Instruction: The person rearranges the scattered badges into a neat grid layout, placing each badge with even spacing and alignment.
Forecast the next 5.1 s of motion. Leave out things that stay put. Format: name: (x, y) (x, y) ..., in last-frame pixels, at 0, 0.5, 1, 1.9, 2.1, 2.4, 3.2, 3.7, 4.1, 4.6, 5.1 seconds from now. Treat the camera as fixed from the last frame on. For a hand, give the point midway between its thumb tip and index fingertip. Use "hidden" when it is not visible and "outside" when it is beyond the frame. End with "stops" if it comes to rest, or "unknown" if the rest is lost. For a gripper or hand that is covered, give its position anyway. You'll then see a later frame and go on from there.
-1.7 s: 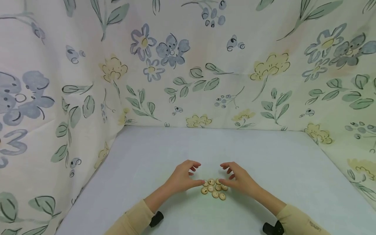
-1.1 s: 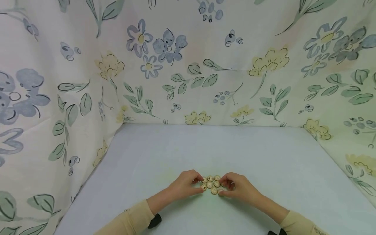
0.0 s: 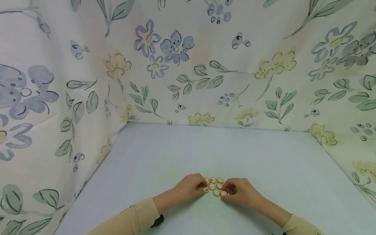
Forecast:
round wooden badge: (223, 194) (218, 173) (208, 153) (197, 135) (197, 134) stops
right hand: (223, 196) (217, 175) (208, 154) (199, 136) (199, 135) (198, 133) (200, 133) (210, 134) (218, 141) (222, 154) (225, 173)

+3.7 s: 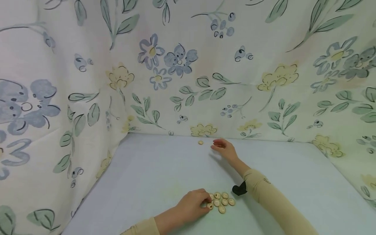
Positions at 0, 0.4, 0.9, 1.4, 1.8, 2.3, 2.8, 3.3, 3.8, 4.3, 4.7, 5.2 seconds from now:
round wooden badge: (231, 202) (231, 202) (231, 202) (231, 202) (231, 202) (232, 201) (233, 202) (232, 202) (234, 198) (230, 178) (225, 164) (220, 152)
right hand: (212, 144) (222, 152) (226, 166) (229, 186) (232, 196) (231, 203) (231, 205) (231, 204) (233, 201) (229, 180) (224, 166) (220, 154)

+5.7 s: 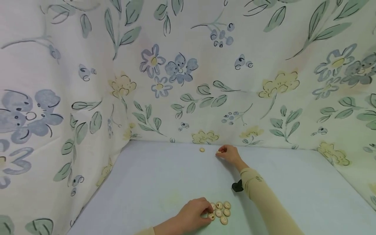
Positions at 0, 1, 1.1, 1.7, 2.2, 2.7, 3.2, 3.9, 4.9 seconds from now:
right hand: (218, 154) (218, 152) (218, 152) (221, 154) (225, 163) (231, 178) (232, 198) (226, 218) (224, 221)

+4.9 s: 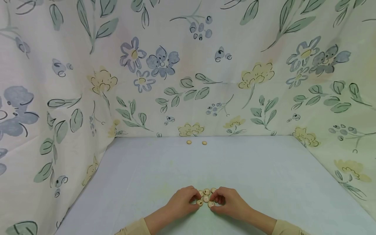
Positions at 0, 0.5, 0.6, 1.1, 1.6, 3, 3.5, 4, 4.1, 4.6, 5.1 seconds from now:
round wooden badge: (211, 204) (212, 203) (212, 202) (214, 194) (218, 176) (218, 145) stops
right hand: (211, 206) (212, 205) (212, 204) (214, 196) (218, 178) (219, 146) (218, 145) (218, 145) (218, 145) (219, 146) (219, 153)

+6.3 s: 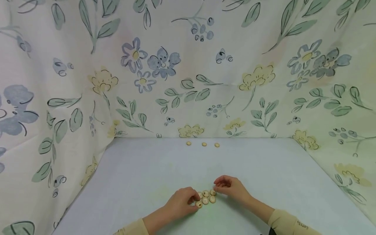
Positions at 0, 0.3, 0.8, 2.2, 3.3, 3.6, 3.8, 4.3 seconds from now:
round wooden badge: (213, 193) (213, 193) (213, 193) (212, 192) (197, 171) (192, 164) (190, 160) (186, 154)
right hand: (215, 188) (214, 194) (214, 195) (213, 194) (197, 173) (192, 165) (190, 161) (186, 155)

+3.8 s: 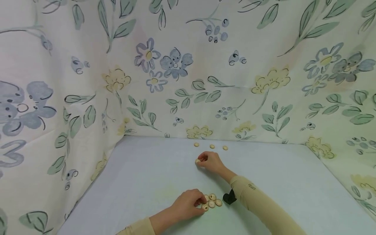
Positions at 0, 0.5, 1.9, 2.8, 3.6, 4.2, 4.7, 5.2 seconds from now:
right hand: (198, 162) (194, 157) (197, 157) (211, 171) (217, 191) (219, 200) (219, 203) (218, 204)

